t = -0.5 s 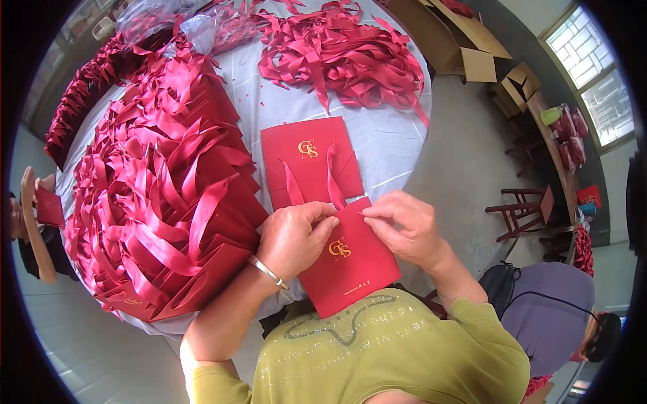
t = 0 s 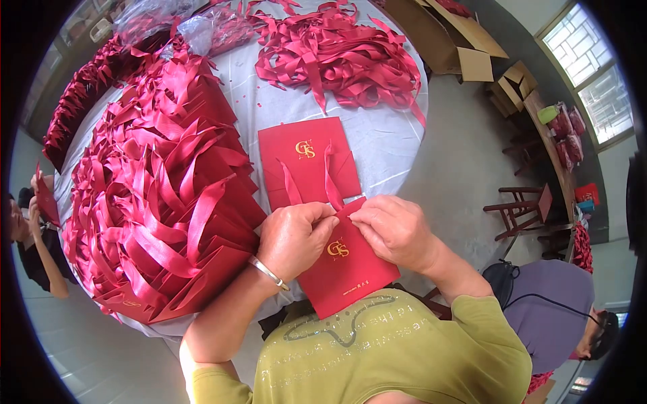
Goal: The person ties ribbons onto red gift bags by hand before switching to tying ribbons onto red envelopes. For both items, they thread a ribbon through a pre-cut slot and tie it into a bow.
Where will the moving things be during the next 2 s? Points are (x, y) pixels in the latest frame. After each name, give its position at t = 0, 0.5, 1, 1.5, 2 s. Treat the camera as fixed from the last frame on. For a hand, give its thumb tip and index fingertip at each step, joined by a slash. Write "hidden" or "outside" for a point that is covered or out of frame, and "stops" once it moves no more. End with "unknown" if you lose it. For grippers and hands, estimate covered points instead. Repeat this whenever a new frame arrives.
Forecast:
pink satin ribbon: (336, 199) (340, 205) (349, 226) (343, 205) (342, 203)
left hand: (334, 221)/(327, 214) (341, 227)/(337, 218) (355, 236)/(341, 229) (352, 234)/(340, 230) (351, 232)/(341, 228)
right hand: (361, 223)/(359, 216) (357, 220)/(360, 209) (351, 222)/(341, 221) (329, 156)/(329, 146) (321, 145)/(323, 140)

